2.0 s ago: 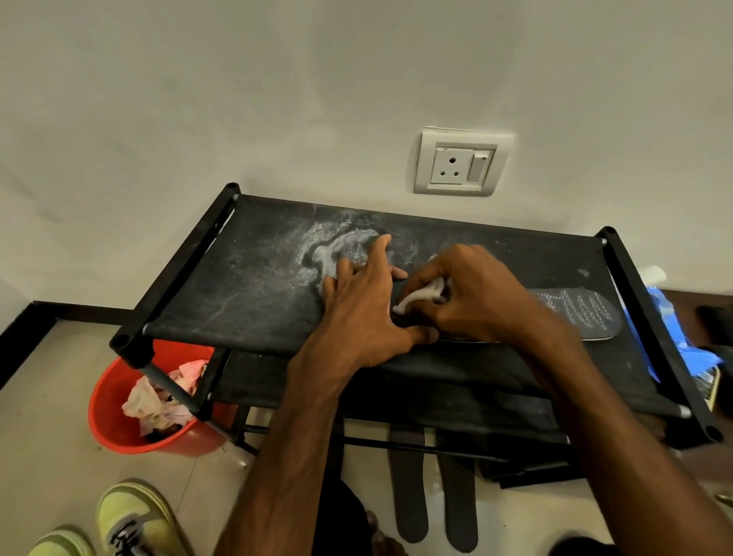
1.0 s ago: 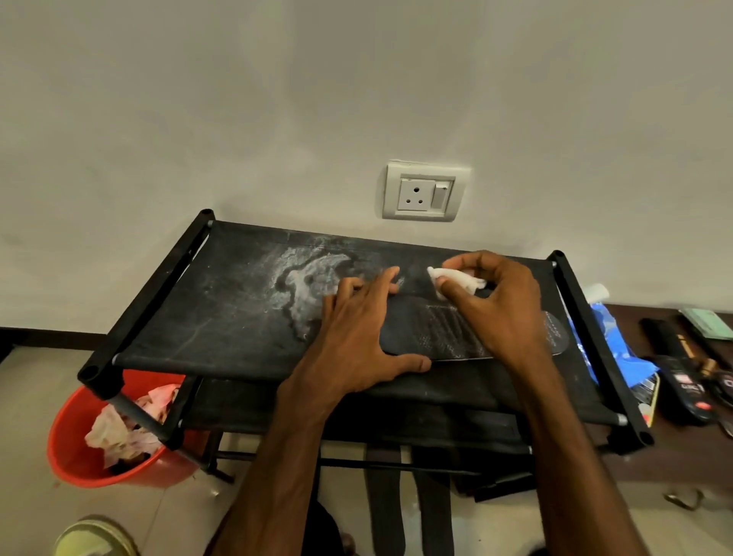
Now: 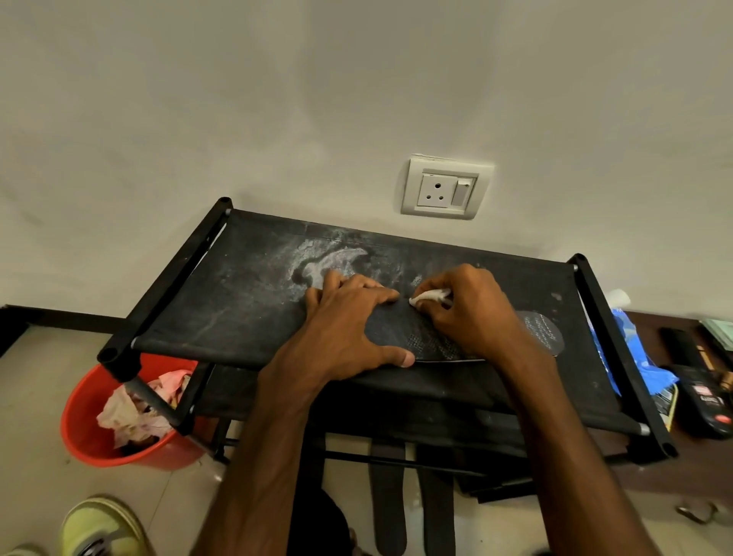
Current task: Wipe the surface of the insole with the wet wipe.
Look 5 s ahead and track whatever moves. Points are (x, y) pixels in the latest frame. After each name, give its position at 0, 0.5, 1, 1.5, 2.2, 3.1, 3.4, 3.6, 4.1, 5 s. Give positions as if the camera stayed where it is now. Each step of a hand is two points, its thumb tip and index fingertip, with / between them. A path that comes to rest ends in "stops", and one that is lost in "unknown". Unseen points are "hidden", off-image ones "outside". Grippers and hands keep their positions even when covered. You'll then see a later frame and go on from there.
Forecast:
white wet wipe: (432, 297) (430, 301) (425, 295) (425, 312) (434, 339) (432, 337) (400, 334) (434, 339) (384, 325) (462, 295)
left hand: (416, 356)/(401, 287) (415, 356)/(402, 290) (414, 356)/(401, 291) (409, 354)/(399, 290) (411, 354)/(402, 289) (381, 353)/(387, 287) (381, 353)/(390, 288) (384, 354)/(389, 288) (375, 352)/(394, 292) (428, 359)/(410, 271)
right hand: (421, 303)/(412, 293) (418, 312)/(412, 304) (415, 299)/(406, 291) (412, 322)/(402, 312) (417, 353)/(407, 345) (419, 350)/(406, 342) (392, 344)/(371, 332) (420, 353)/(403, 346) (368, 332)/(350, 317) (447, 298)/(441, 291)

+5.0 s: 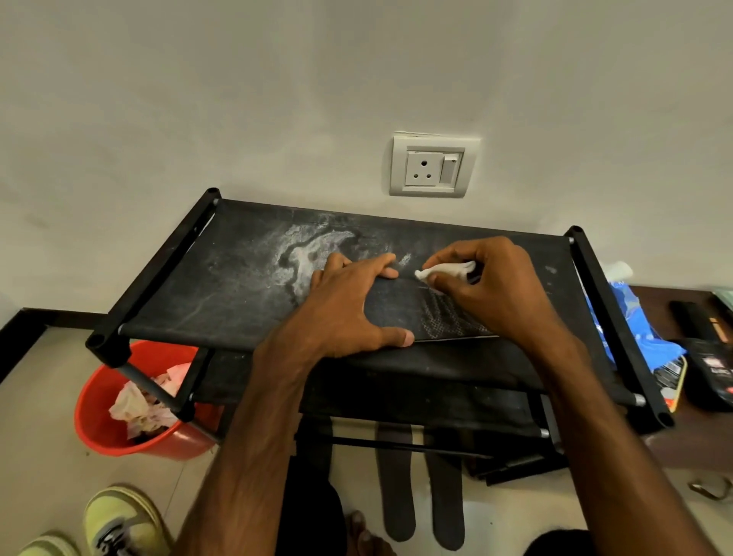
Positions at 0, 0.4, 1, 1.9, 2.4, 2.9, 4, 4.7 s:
white wet wipe: (448, 271) (400, 299) (400, 284) (425, 285) (422, 285) (439, 268) (439, 278) (436, 279)
left hand: (414, 337)/(395, 250) (409, 339)/(389, 248) (409, 340)/(384, 247) (411, 337)/(386, 246) (411, 336)/(388, 248) (411, 329)/(400, 255) (414, 333)/(404, 272) (413, 332)/(401, 270)
right hand: (433, 275)/(426, 268) (395, 313)/(383, 298) (392, 292)/(375, 278) (411, 293)/(398, 281) (409, 291)/(397, 281) (423, 273)/(417, 262) (428, 285)/(419, 276) (423, 284)/(414, 277)

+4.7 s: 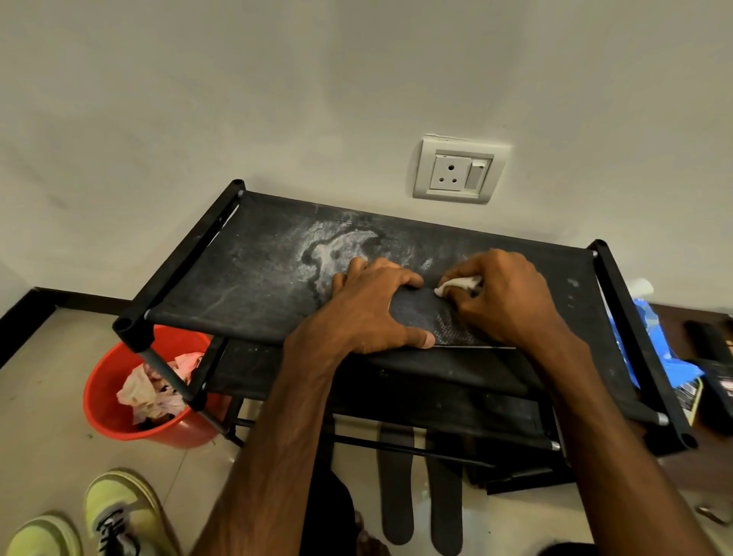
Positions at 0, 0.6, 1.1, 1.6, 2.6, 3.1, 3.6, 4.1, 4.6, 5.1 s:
white wet wipe: (459, 284) (460, 295) (453, 292) (447, 295) (453, 315) (461, 325) (467, 324) (436, 289) (433, 310) (487, 262)
right hand: (445, 289)/(436, 281) (447, 305)/(435, 293) (440, 301)/(431, 286) (434, 302)/(423, 289) (435, 332)/(424, 322) (447, 344)/(435, 336) (449, 342)/(442, 335) (422, 292)/(413, 281) (414, 322)/(406, 311) (469, 255)/(469, 255)

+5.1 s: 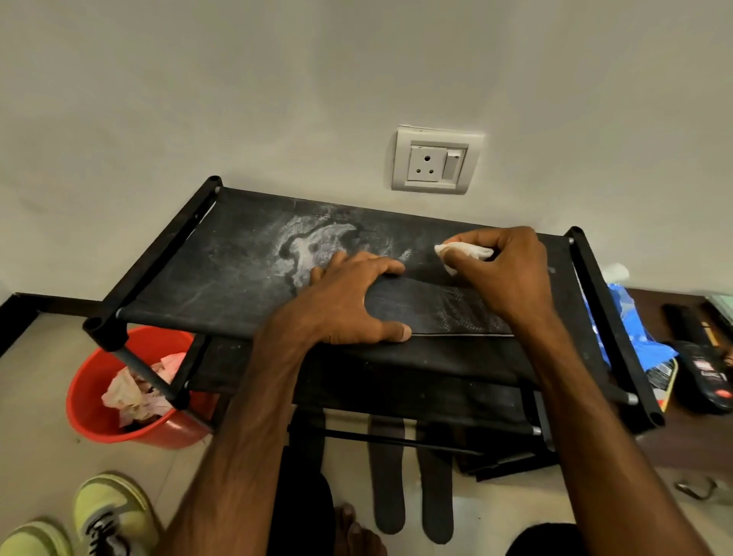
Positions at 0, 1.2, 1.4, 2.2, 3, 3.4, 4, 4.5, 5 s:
white wet wipe: (463, 251) (429, 277) (440, 279) (442, 314) (435, 310) (411, 294) (415, 280) (457, 266) (453, 314)
left hand: (410, 330)/(405, 263) (417, 337)/(400, 246) (416, 335)/(397, 247) (417, 337)/(399, 261) (415, 334)/(400, 261) (415, 333)/(401, 262) (414, 330)/(406, 262) (433, 329)/(422, 268) (432, 331)/(422, 274)
right hand: (445, 245)/(446, 245) (420, 283)/(409, 276) (428, 285)/(418, 279) (430, 332)/(417, 329) (420, 325)/(408, 318) (398, 303)/(384, 293) (403, 285)/(395, 271) (444, 270)/(441, 265) (437, 331)/(432, 323)

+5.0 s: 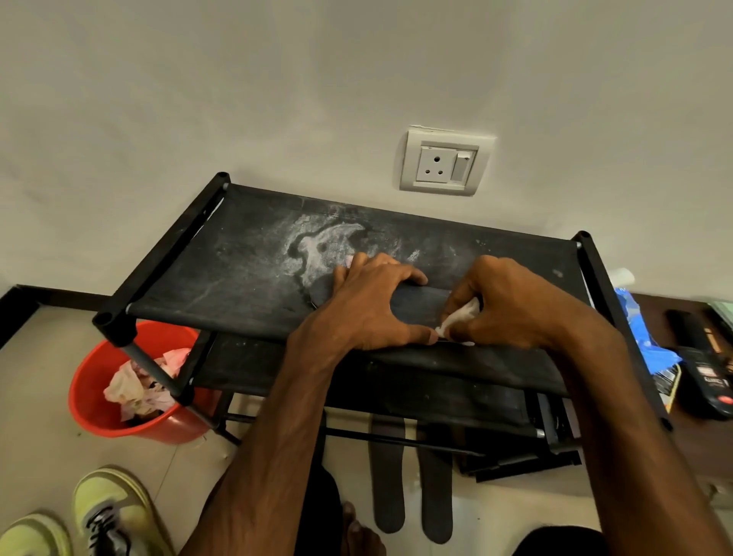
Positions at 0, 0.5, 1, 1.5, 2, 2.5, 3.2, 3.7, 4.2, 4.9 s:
white wet wipe: (460, 316) (440, 286) (443, 286) (475, 262) (471, 268) (472, 268) (474, 294) (470, 306) (460, 296) (468, 301)
dark grey insole: (426, 313) (426, 313) (424, 312) (424, 310) (413, 304) (411, 303) (416, 309) stops
right hand: (443, 333)/(439, 325) (428, 296)/(418, 285) (432, 294)/(420, 283) (462, 262)/(461, 255) (463, 273)/(453, 264) (463, 271)/(454, 263) (458, 295)/(458, 295) (451, 309)/(454, 309) (445, 301)/(440, 299) (449, 304)/(450, 303)

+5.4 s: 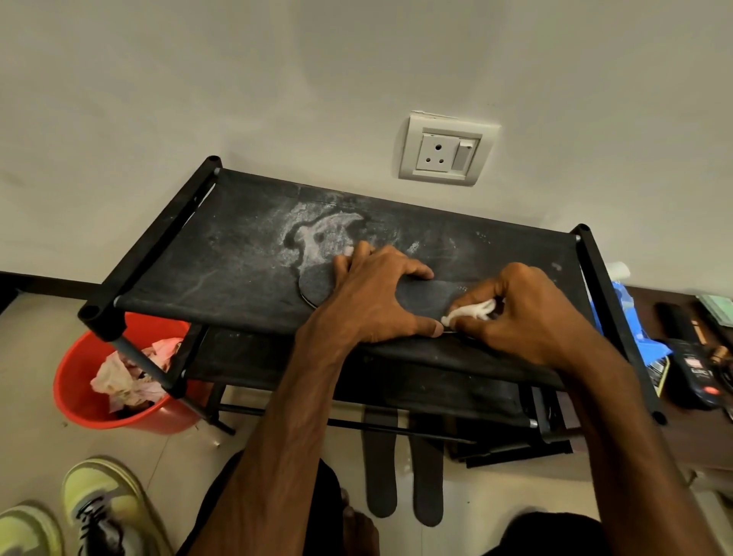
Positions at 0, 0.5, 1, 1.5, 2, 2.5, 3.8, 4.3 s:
white wet wipe: (470, 312) (470, 300) (450, 288) (484, 272) (492, 275) (486, 300) (489, 313) (503, 313)
left hand: (445, 327)/(432, 270) (444, 328)/(433, 271) (443, 329)/(433, 269) (443, 328)/(434, 270) (466, 325)/(460, 267) (462, 326)/(457, 271) (462, 325)/(453, 267) (452, 324)/(451, 265)
right hand: (455, 323)/(446, 318) (450, 308)/(446, 303) (432, 292)/(425, 283) (465, 268)/(467, 262) (478, 276)/(474, 268) (476, 309)/(467, 298) (478, 322)/(471, 317) (489, 317)/(483, 307)

